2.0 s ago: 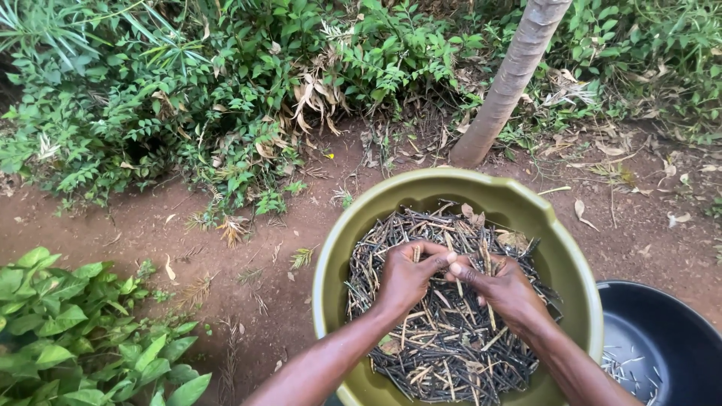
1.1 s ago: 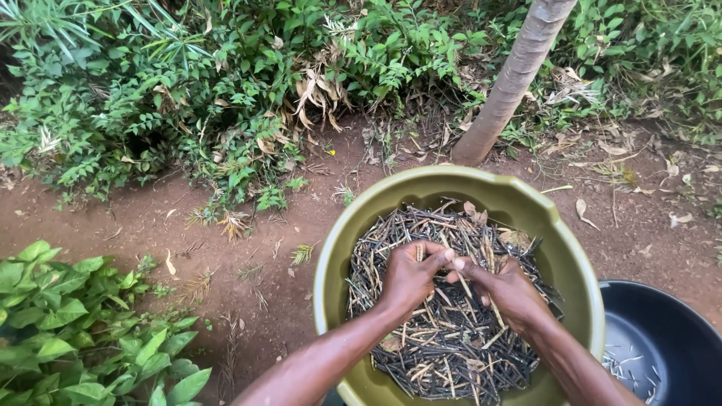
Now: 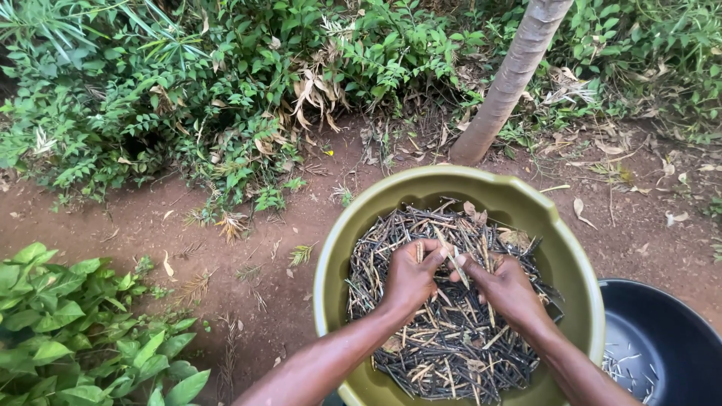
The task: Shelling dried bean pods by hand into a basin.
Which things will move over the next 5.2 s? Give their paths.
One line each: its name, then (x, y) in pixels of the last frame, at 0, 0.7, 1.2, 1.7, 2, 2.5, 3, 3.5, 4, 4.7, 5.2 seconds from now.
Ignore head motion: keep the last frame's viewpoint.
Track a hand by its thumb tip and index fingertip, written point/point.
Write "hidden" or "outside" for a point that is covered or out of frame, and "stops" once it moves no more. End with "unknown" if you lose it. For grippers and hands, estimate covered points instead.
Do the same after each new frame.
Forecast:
left hand: (443, 255)/(447, 252) (444, 258)/(444, 255) (438, 247)/(440, 246) (449, 259)/(446, 248) (454, 264)/(450, 252) (450, 261)/(447, 246) (455, 268)/(453, 247) (450, 262)/(451, 249) (453, 269)/(455, 267) (446, 269)/(456, 245) (450, 273)/(449, 272)
right hand: (460, 261)/(464, 266) (464, 276)/(464, 270) (465, 289)/(467, 281) (457, 283)/(454, 274) (464, 276)/(463, 275) (461, 283)/(459, 276) (470, 274)/(467, 269) (472, 282)/(468, 273) (468, 284)/(466, 275) (466, 278)/(466, 272) (455, 277)/(466, 278)

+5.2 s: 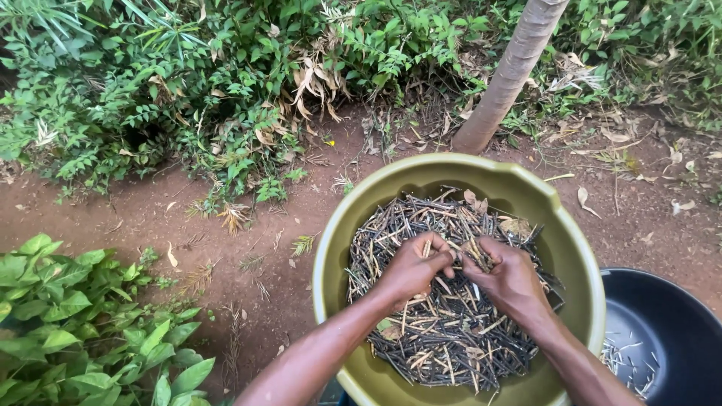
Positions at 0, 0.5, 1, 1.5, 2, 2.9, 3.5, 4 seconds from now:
bunch of dried bean pods: (481, 255) (493, 247) (492, 249) (491, 250) (494, 247) (503, 244) stops
small bunch of pale pod husks: (426, 248) (417, 242) (417, 242) (417, 241) (407, 234) (455, 259) (453, 248) (434, 233)
left hand: (449, 261)/(449, 260) (456, 246)/(453, 241) (448, 245)/(455, 240) (441, 237)/(450, 233) (430, 226)/(440, 228) (464, 273)/(458, 277) (453, 268)/(453, 274) (437, 241)/(445, 244)
right hand: (455, 265)/(467, 266) (470, 260)/(471, 257) (463, 261)/(463, 254) (468, 267)/(464, 264) (471, 261)/(471, 257) (476, 249)/(480, 248) (479, 250)/(475, 260) (473, 246)/(479, 253)

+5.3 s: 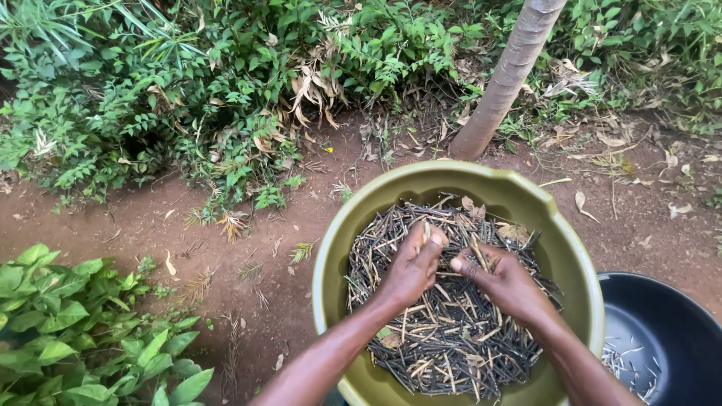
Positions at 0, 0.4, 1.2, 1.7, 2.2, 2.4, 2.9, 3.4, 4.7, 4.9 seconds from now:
bunch of dried bean pods: (483, 259) (519, 239) (491, 261) stops
small bunch of pale pod husks: (426, 232) (441, 261) (422, 245) (413, 241) (412, 243) (411, 240) (419, 243) (419, 245) (427, 250) (428, 252)
left hand: (437, 239)/(446, 242) (467, 276)/(468, 272) (448, 247)/(452, 246) (444, 247)/(445, 244) (448, 245)/(446, 243) (445, 246)/(444, 243) (446, 250)/(449, 245) (448, 253)/(446, 251) (460, 260)/(452, 259) (446, 254)/(449, 257)
right hand: (462, 271)/(460, 271) (506, 218)/(496, 234) (461, 256)/(478, 247) (456, 264)/(486, 250) (456, 262)/(479, 249) (455, 261)/(481, 245) (460, 263)/(495, 254) (463, 260)/(463, 260) (471, 263)/(474, 287) (459, 260)/(473, 284)

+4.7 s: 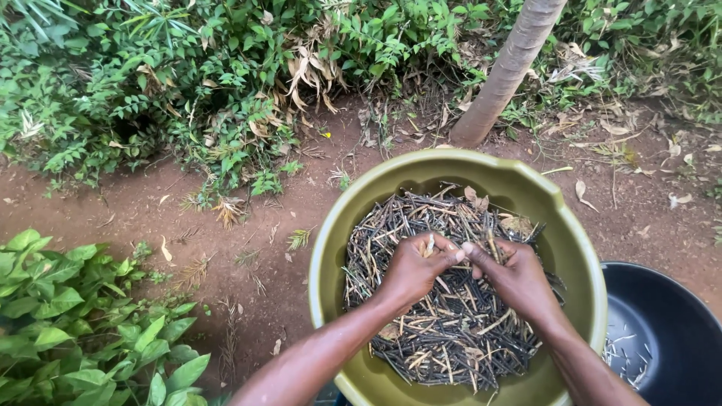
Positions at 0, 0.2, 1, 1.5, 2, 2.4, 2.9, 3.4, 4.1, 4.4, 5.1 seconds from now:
bunch of dried bean pods: (495, 251) (492, 253) (499, 252) (491, 252) (493, 256) (484, 257) (489, 253) (489, 252) (493, 253) (475, 265) (486, 255)
small bunch of pale pod husks: (430, 245) (430, 246) (422, 240) (421, 240) (416, 238) (411, 236) (420, 241) (424, 238) (414, 229) (421, 243) (407, 233)
left hand: (464, 256)/(456, 254) (448, 248)/(452, 251) (451, 247)/(450, 243) (453, 247)/(448, 251) (452, 248)/(444, 246) (445, 239)/(438, 238) (452, 248)/(447, 246) (454, 244)/(452, 242) (426, 227)/(439, 229) (462, 249)/(459, 238) (449, 229)/(443, 228)
right hand: (474, 257)/(477, 282) (462, 254)/(476, 279) (474, 260)/(471, 269) (476, 267)/(473, 273) (467, 271)/(462, 268) (466, 274)/(456, 263) (465, 276)/(460, 265) (464, 274)/(463, 268) (469, 267)/(471, 276) (449, 285)/(455, 297) (469, 263)/(476, 256)

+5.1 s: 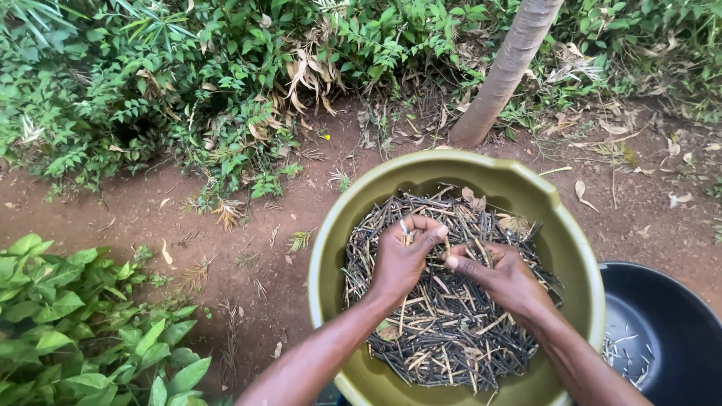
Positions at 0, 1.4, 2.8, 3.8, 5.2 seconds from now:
bunch of dried bean pods: (484, 255) (488, 255) (492, 252) (485, 257) (506, 243)
small bunch of pale pod husks: (405, 233) (412, 242) (419, 245) (413, 242) (426, 253)
left hand: (446, 230)/(440, 229) (450, 249)/(447, 249) (456, 250)/(448, 247) (453, 245)/(448, 248) (444, 255)/(448, 275)
right hand: (467, 263)/(475, 256) (459, 260)/(481, 243) (462, 262)/(466, 270) (470, 273)/(470, 267) (481, 241)/(471, 246)

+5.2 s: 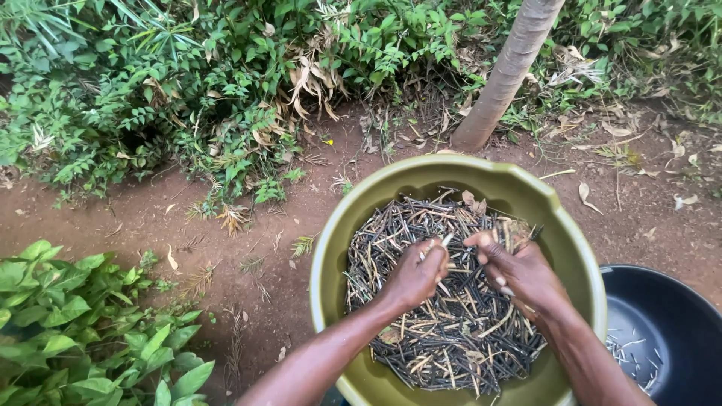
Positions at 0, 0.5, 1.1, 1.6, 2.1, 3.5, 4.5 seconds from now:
bunch of dried bean pods: (504, 242) (513, 242) (498, 248) (491, 245) (498, 250) (489, 253) (491, 251)
small bunch of pale pod husks: (425, 254) (434, 249) (446, 255) (446, 259) (427, 241) (423, 247) (428, 249)
left hand: (443, 255)/(447, 275) (453, 245)/(456, 267) (465, 258)/(465, 274) (462, 261)/(466, 260) (440, 244)/(452, 238) (451, 248)/(452, 249) (450, 252)/(451, 251)
right hand: (479, 241)/(470, 246) (486, 241)/(486, 243) (473, 258)/(476, 258) (474, 250)/(478, 256) (478, 269)/(481, 264) (470, 271)/(471, 271) (466, 276)/(470, 270)

